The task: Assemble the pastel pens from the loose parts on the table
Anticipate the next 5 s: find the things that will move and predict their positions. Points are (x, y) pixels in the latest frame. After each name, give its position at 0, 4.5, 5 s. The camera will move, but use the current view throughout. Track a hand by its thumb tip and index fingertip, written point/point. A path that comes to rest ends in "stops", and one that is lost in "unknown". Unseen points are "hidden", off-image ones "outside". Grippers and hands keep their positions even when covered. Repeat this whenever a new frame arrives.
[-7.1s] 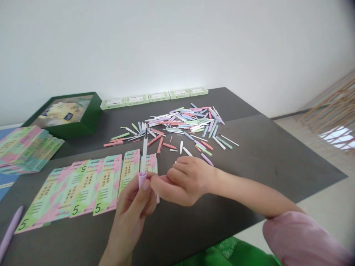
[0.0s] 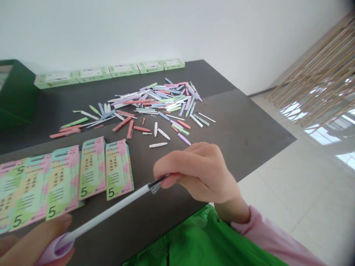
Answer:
small metal spring: (156, 188) (172, 154) (167, 158)
right hand: (158, 181)/(156, 188) (175, 156)/(172, 150) (178, 154)/(174, 156)

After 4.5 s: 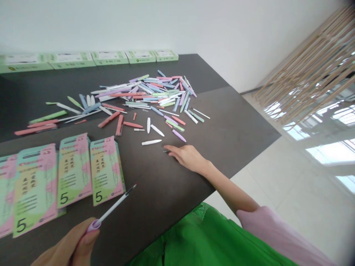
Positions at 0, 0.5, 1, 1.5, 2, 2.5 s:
purple pen barrel with white refill: hidden (90, 209) (111, 175) (75, 183) (36, 189) (91, 183)
small metal spring: (166, 151) (162, 156) (154, 165) (123, 198) (99, 189) (91, 198)
right hand: (169, 154)/(165, 147) (172, 152)/(168, 153) (152, 176)/(147, 183) (132, 194)/(119, 184) (94, 205)/(91, 192) (92, 199)/(86, 206)

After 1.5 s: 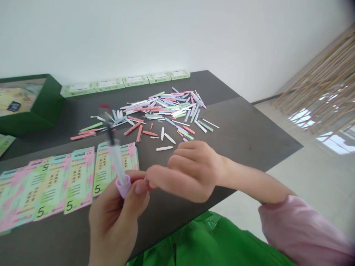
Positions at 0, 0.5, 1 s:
purple pen barrel with white refill: (119, 168) (98, 171) (123, 173)
small metal spring: (146, 180) (129, 177) (125, 181)
left hand: (140, 179)/(148, 186) (128, 182)/(134, 185) (132, 188)/(130, 199)
right hand: (152, 178)/(145, 170) (128, 185)/(125, 177) (126, 182)/(122, 186)

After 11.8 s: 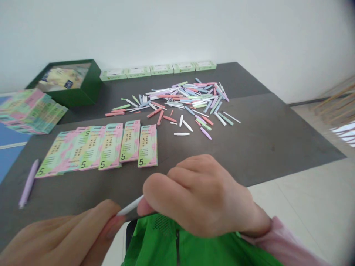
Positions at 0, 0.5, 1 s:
purple pen barrel with white refill: (128, 209) (145, 179) (152, 165)
right hand: (140, 197)/(157, 204) (184, 138)/(182, 112) (203, 140)/(208, 136)

